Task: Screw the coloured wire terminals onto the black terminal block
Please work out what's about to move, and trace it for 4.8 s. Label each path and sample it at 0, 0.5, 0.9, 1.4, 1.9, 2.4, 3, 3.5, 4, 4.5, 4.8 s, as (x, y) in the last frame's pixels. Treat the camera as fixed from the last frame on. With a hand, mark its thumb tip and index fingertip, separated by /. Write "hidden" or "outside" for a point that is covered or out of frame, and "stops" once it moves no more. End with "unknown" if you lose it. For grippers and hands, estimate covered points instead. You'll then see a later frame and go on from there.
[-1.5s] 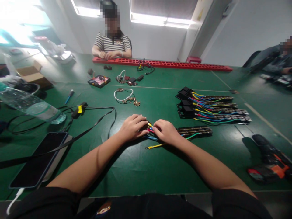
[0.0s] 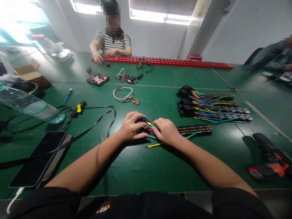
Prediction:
right hand: (153, 128)/(154, 126) (150, 131)/(152, 130) (150, 132)/(151, 130) (153, 127)/(153, 125) (153, 127)/(153, 124) (153, 128)/(153, 126) (154, 128)/(151, 123) stops

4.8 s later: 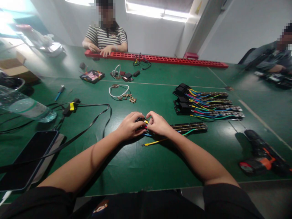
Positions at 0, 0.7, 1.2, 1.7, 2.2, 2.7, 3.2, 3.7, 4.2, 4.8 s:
right hand: (148, 127)/(146, 120) (147, 127)/(147, 119) (147, 127)/(146, 120) (148, 127)/(147, 120) (147, 127)/(147, 119) (148, 127)/(147, 120) (148, 127)/(147, 121) (147, 128)/(147, 121) (148, 125)/(147, 122) (147, 126)/(150, 125)

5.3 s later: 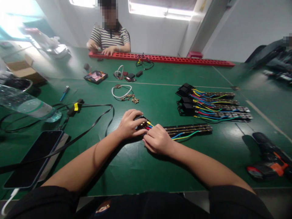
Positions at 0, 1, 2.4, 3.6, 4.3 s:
left hand: (146, 130)/(146, 120) (147, 130)/(146, 121) (129, 109)/(132, 106) (132, 108)/(135, 105) (134, 108)/(133, 107)
right hand: (144, 139)/(149, 141) (140, 154)/(145, 154) (137, 165)/(145, 166) (139, 162)/(144, 162) (138, 165)/(144, 165)

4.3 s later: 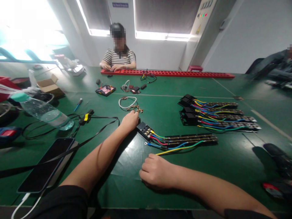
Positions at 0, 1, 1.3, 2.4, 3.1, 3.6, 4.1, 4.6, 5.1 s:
left hand: (138, 117)/(137, 117) (140, 128)/(141, 127) (138, 128)/(141, 127) (139, 128)/(140, 127) (140, 130)/(141, 128) (141, 130)/(142, 129) (140, 130)/(141, 126) (143, 131)/(145, 129) (144, 130)/(147, 128)
right hand: (142, 175)/(148, 176) (141, 176)/(146, 177) (145, 179)/(149, 180) (157, 151)/(156, 152) (155, 135)/(159, 137) (156, 134)/(159, 136) (157, 134)/(159, 136) (158, 135)/(159, 136) (159, 133)/(160, 135)

